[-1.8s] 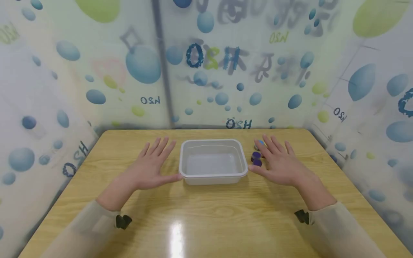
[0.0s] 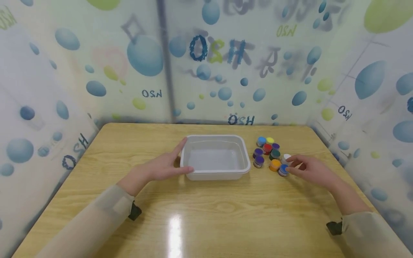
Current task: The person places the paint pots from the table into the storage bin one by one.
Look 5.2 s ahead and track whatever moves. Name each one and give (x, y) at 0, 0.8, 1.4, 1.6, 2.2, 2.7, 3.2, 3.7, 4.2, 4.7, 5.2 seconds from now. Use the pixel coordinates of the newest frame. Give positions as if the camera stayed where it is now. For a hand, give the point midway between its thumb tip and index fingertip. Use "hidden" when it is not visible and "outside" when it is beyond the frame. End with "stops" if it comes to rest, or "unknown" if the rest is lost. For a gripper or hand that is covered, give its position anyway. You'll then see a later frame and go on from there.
blue paint pot: (284, 170) (288, 167) (274, 150) (264, 146) (231, 139) (211, 142) (201, 146) (199, 150) (199, 153) (195, 153) (195, 153)
right hand: (282, 166) (285, 167) (271, 152) (261, 147) (228, 140) (207, 142) (197, 145) (194, 151) (194, 153) (193, 153) (205, 142)

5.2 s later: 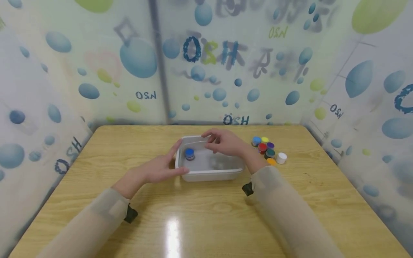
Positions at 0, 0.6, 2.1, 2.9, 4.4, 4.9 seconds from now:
white paint pot: (281, 158) hidden (281, 158) (284, 156) (230, 148) (209, 148)
right hand: (200, 142) (247, 143) (280, 157) (281, 156) (228, 148) (206, 149)

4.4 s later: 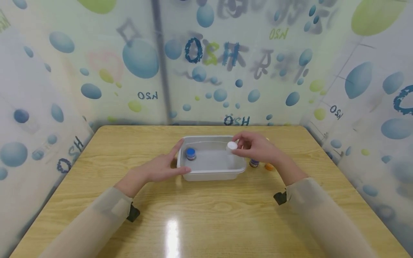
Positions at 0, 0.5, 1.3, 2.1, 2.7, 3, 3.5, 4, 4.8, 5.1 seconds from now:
white paint pot: (232, 148) (211, 148) (192, 151) (191, 161) stops
right hand: (229, 148) (208, 149) (189, 151) (188, 160) (188, 160) (189, 153) (210, 145) (241, 148) (268, 158) (269, 162)

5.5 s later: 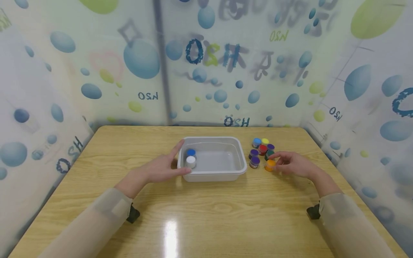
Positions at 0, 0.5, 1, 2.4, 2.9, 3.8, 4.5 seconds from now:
orange paint pot: (270, 166) (270, 165) (272, 162) (229, 153) (207, 156) (194, 163) (192, 167)
right hand: (268, 164) (268, 165) (269, 162) (226, 153) (204, 156) (190, 163) (189, 168)

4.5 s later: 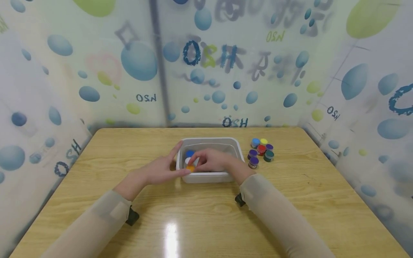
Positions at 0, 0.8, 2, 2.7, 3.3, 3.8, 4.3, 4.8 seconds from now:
purple paint pot: (254, 163) (254, 163) (254, 163) (254, 163) (253, 163) (254, 164) (256, 162) (249, 153)
right hand: (188, 169) (188, 168) (249, 149) (253, 161) (251, 162) (251, 164) (253, 162) (247, 155)

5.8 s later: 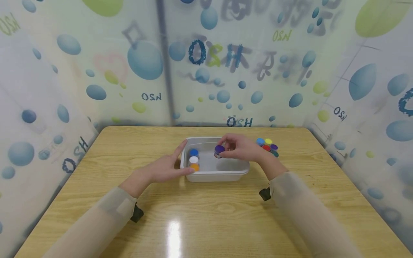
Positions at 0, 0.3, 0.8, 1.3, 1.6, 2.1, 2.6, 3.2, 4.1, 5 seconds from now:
purple paint pot: (219, 151) (213, 152) (206, 152) (206, 156) (206, 156) (203, 155) stops
right hand: (215, 152) (209, 152) (202, 152) (201, 155) (201, 155) (201, 154) (201, 152) (211, 144) (259, 151) (273, 155)

